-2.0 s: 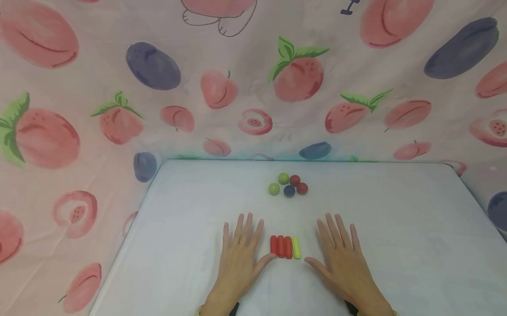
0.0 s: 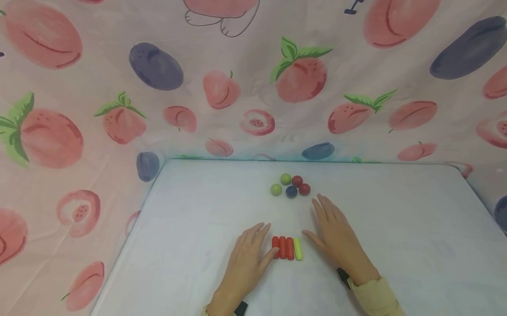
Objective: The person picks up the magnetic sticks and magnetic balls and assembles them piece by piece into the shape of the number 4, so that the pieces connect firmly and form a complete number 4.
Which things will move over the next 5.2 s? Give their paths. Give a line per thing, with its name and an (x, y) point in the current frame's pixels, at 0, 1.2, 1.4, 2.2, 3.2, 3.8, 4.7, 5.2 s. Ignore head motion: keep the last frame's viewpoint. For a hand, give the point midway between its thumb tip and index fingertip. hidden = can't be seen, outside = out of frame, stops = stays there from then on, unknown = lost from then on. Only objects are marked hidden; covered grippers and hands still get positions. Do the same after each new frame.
left hand: (276, 236) (278, 241) (278, 241) (278, 243) stops
right hand: (309, 216) (303, 200) (303, 198) (302, 194) stops

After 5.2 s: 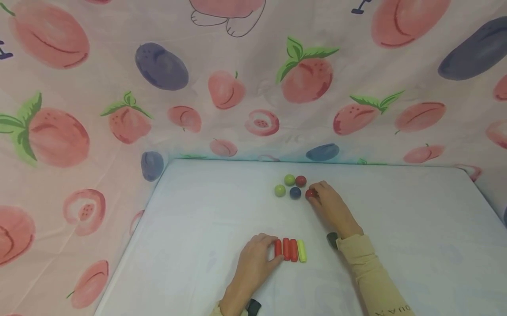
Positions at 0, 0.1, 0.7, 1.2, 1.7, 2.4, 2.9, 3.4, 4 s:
red magnetic ball: (311, 194) (311, 194) (311, 196) (311, 198) (312, 199) (311, 200) (309, 203) (307, 207) (302, 212)
red magnetic stick: (278, 248) (277, 248) (275, 245) (272, 243) (272, 242) (272, 234) (275, 229) (276, 224) (280, 221)
left hand: (281, 248) (281, 247) (277, 244) (274, 243) (273, 243) (273, 236) (276, 230) (277, 225) (281, 223)
right hand: (310, 195) (310, 195) (310, 197) (310, 199) (310, 201) (310, 204) (308, 206) (306, 209) (301, 215)

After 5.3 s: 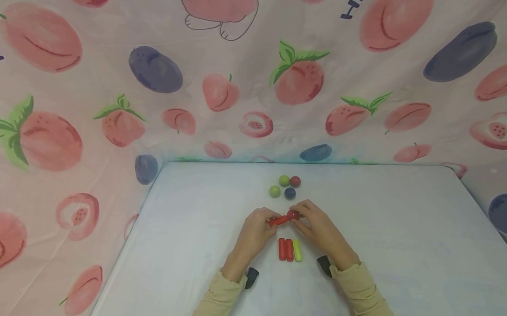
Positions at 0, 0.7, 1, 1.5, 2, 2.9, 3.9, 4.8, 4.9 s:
left hand: (279, 222) (278, 220) (276, 218) (273, 214) (271, 209) (271, 195) (277, 188) stops

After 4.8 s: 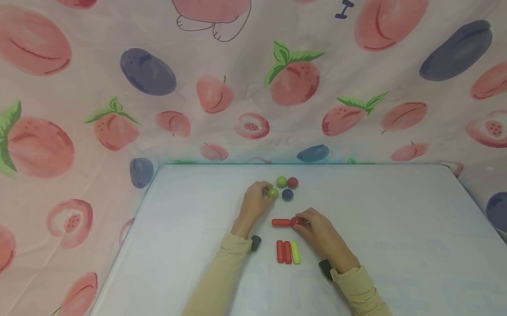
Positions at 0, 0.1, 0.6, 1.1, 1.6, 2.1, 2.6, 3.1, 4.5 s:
green magnetic ball: (273, 193) (272, 193) (271, 195) (267, 199) (265, 205) (265, 212) (263, 218) (265, 220) (266, 222)
left hand: (274, 191) (273, 191) (272, 193) (269, 197) (267, 203) (267, 211) (266, 216) stops

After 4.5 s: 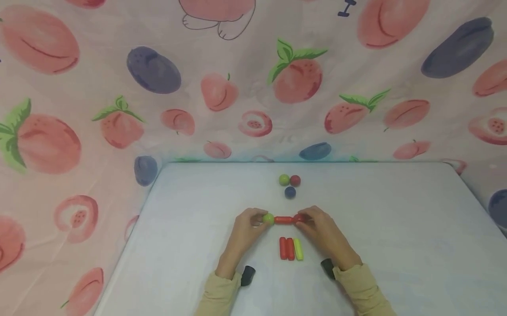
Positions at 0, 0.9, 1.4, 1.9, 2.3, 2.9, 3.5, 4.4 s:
yellow-green magnetic stick: (299, 249) (299, 249) (299, 249) (298, 248) (298, 248) (297, 238) (289, 229) (281, 217)
right hand: (298, 221) (298, 229) (297, 243) (296, 250) (297, 249) (295, 240) (287, 232) (280, 220)

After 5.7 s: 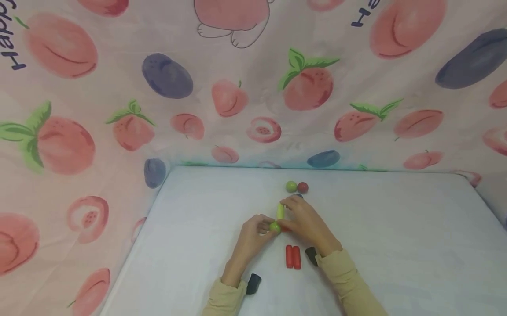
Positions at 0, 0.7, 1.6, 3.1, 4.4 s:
right hand: (280, 213) (277, 211) (277, 213) (288, 206) (296, 203)

